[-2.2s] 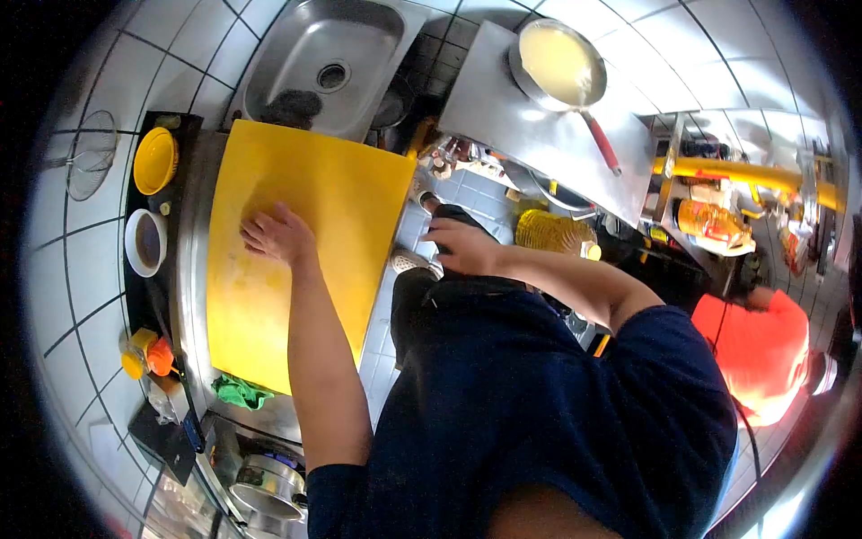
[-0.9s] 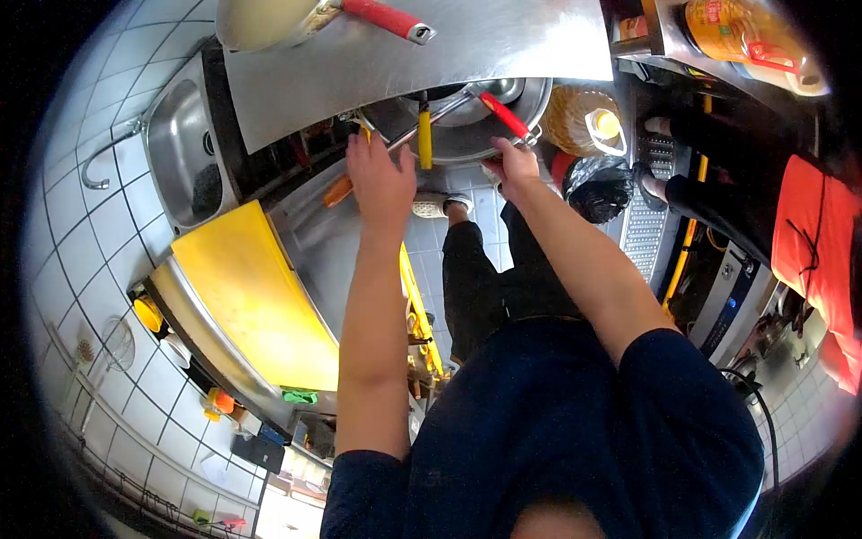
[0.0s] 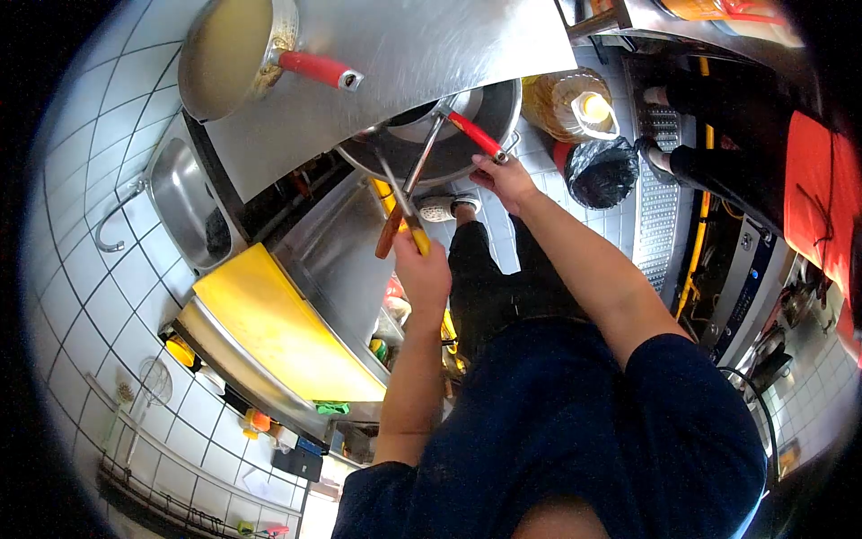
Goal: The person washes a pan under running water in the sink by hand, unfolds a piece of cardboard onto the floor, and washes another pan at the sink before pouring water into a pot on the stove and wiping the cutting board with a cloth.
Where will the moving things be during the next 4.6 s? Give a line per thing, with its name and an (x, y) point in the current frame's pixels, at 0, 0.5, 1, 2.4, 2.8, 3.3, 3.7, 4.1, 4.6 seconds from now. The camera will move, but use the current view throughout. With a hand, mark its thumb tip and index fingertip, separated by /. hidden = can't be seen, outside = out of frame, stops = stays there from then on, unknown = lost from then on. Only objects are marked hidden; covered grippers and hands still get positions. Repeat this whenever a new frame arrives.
empty steel saucepan with red handle: (420, 115) (416, 115) (409, 128) (403, 244) (403, 258) (401, 261) (400, 265) (391, 307) (291, 381)
brown cardboard sheet: hidden hidden hidden hidden hidden outside (538, 24) (546, 100) (540, 135)
pan with yellow handle: (401, 202) (414, 118) stops
large steel pot with loop handles: (431, 135) (429, 132) (444, 128) (434, 109) stops
left hand: (433, 240)/(416, 230) (458, 141)/(458, 142) (437, 179)/(435, 176) (413, 376)/(407, 356) (418, 381)/(413, 362) (425, 371)/(421, 354) (430, 379)/(427, 359) (440, 414)/(433, 398) (346, 396)/(343, 394)
right hand: (477, 157)/(476, 154) (488, 168)/(478, 159) (513, 138)/(499, 138) (568, 84)/(563, 86) outside outside (579, 60)/(583, 69) (573, 141)/(581, 149) (562, 184)/(571, 178)

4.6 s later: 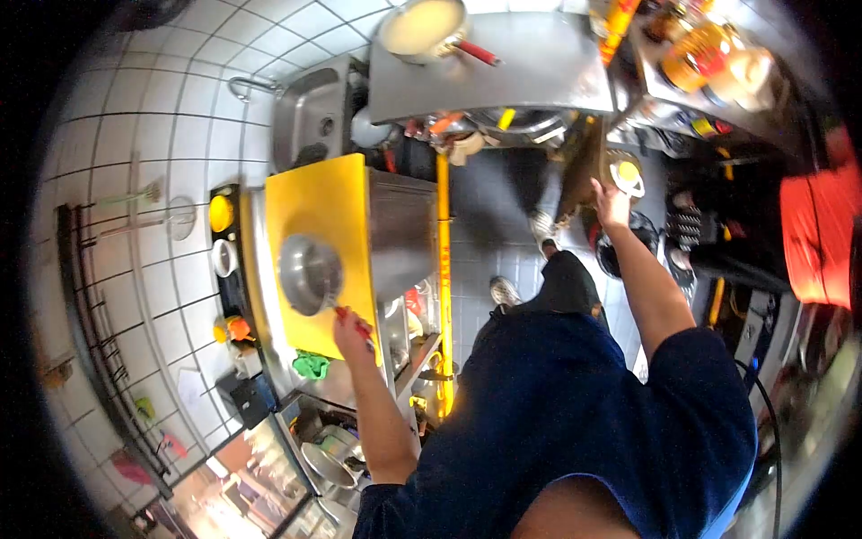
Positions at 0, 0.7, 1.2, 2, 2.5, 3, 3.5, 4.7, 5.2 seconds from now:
brown cardboard sheet: (583, 168) (548, 205) (522, 185) (514, 209) (508, 196) (521, 240) stops
left hand: (352, 310)/(350, 308) (491, 309)/(481, 283) (527, 309)/(522, 275) (418, 271)/(425, 262) (420, 273)/(426, 275) (432, 348)/(439, 338) (435, 370)/(436, 355) (479, 409)/(476, 399) (477, 417)/(475, 408)
right hand: (592, 181)/(600, 187) (522, 271)/(527, 278) (543, 289)/(537, 293) (637, 259)/(641, 250) (633, 251)/(632, 245) (627, 347)/(616, 329) (612, 347)/(606, 328) (648, 369)/(651, 358) (623, 347)/(625, 336)

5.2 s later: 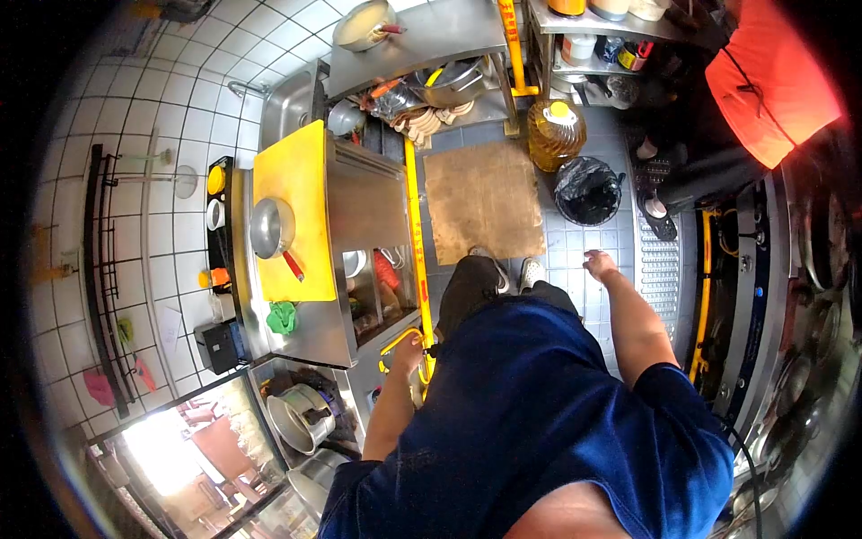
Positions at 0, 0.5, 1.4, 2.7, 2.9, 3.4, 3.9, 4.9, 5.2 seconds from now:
empty steel saucepan with red handle: (272, 228) (272, 228) (285, 156) (286, 117) stops
left hand: (423, 342)/(423, 336) (338, 306)/(323, 302) (277, 196)/(272, 196) (316, 204)/(289, 217) (308, 199)/(283, 216) (307, 198)/(283, 218) (315, 203)/(288, 221) (307, 208)/(291, 231) (302, 220)/(285, 237)
right hand: (582, 264)/(585, 256) (560, 255)/(562, 247) (276, 192)/(288, 194) (275, 113)/(280, 107) (262, 91)/(260, 84) (270, 98)/(269, 97) (274, 114)/(279, 116) (276, 168)/(280, 158) (268, 167)/(273, 155)

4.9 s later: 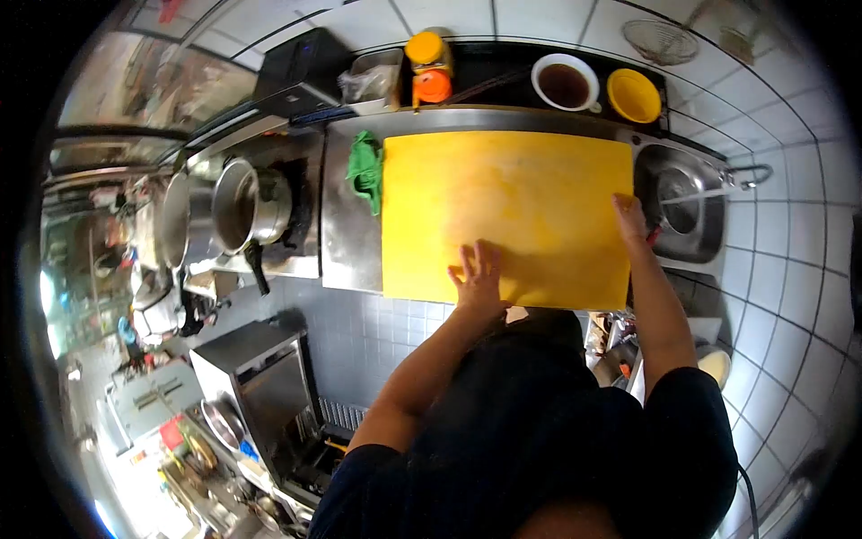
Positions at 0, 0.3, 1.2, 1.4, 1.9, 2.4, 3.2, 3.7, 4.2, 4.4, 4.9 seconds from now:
green cloth: (365, 170) (365, 170) (365, 170) (365, 170) (367, 166) (387, 227) (580, 252) (477, 232) stops
left hand: (515, 303)/(493, 253) (500, 293)/(486, 244) (428, 297)/(397, 255) (404, 250)/(384, 236) (374, 179)/(363, 160) (391, 244)/(383, 241) (444, 331)/(438, 315) (332, 308)/(303, 303) (262, 275)/(256, 279) (253, 282)/(250, 284) (252, 292)/(228, 296)
right hand: (610, 196)/(622, 194) (615, 200)/(631, 198) (584, 310)/(609, 271) (580, 308)/(607, 268) (624, 319)/(652, 290) (644, 289)/(661, 267) (584, 239)/(574, 247) (478, 289)/(471, 251) (552, 267)/(556, 231) (577, 275)/(585, 242) (431, 362)/(391, 325)

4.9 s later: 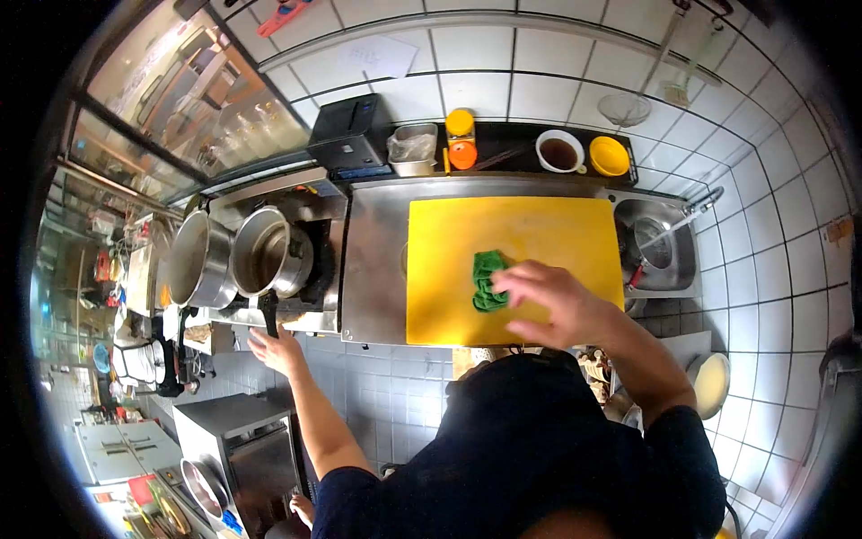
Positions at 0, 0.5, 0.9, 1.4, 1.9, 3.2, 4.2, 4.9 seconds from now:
empty steel saucepan with red handle: (652, 243) (652, 243) (652, 243) (652, 243) (652, 243) (673, 228) (674, 237) (443, 264)
left hand: (275, 329)/(250, 328) (415, 347)/(387, 331) (466, 312)/(451, 286) (627, 277)/(621, 251) (639, 265)/(627, 263) (663, 248)/(656, 245) (663, 256)/(654, 258) (435, 316)/(443, 323)
right hand: (513, 326)/(492, 279) (682, 487)/outside (778, 372)/(791, 403) (720, 253)/(714, 243) (689, 244)/(690, 240) (695, 221)/(686, 223) (698, 223)/(699, 223) (680, 252)/(671, 254)

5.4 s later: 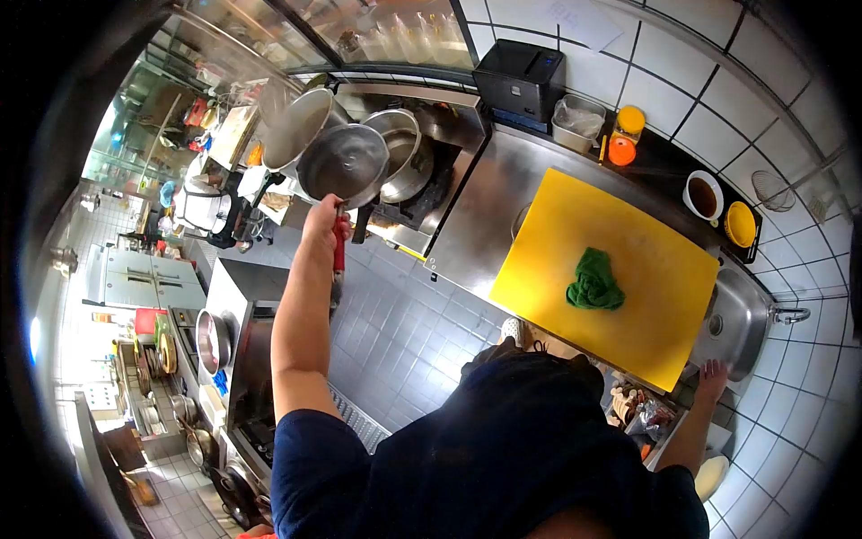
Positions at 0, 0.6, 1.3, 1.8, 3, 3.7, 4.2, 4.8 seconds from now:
empty steel saucepan with red handle: (343, 166) (316, 150) (307, 133) (336, 117) (597, 216) stops
left hand: (340, 198)/(341, 207) (316, 176)/(317, 182) (307, 164)/(290, 170) (331, 159)/(301, 135) (591, 250)/(585, 253) (412, 271)/(392, 257) (406, 248)/(398, 239) (390, 244)/(393, 244)
right hand: (727, 365)/(723, 359) (723, 378)/(717, 372) (720, 378)/(717, 372) (714, 389)/(712, 382) (699, 376)/(700, 366) (665, 371)/(683, 354) (655, 443)/(677, 431) (656, 450)/(679, 439)

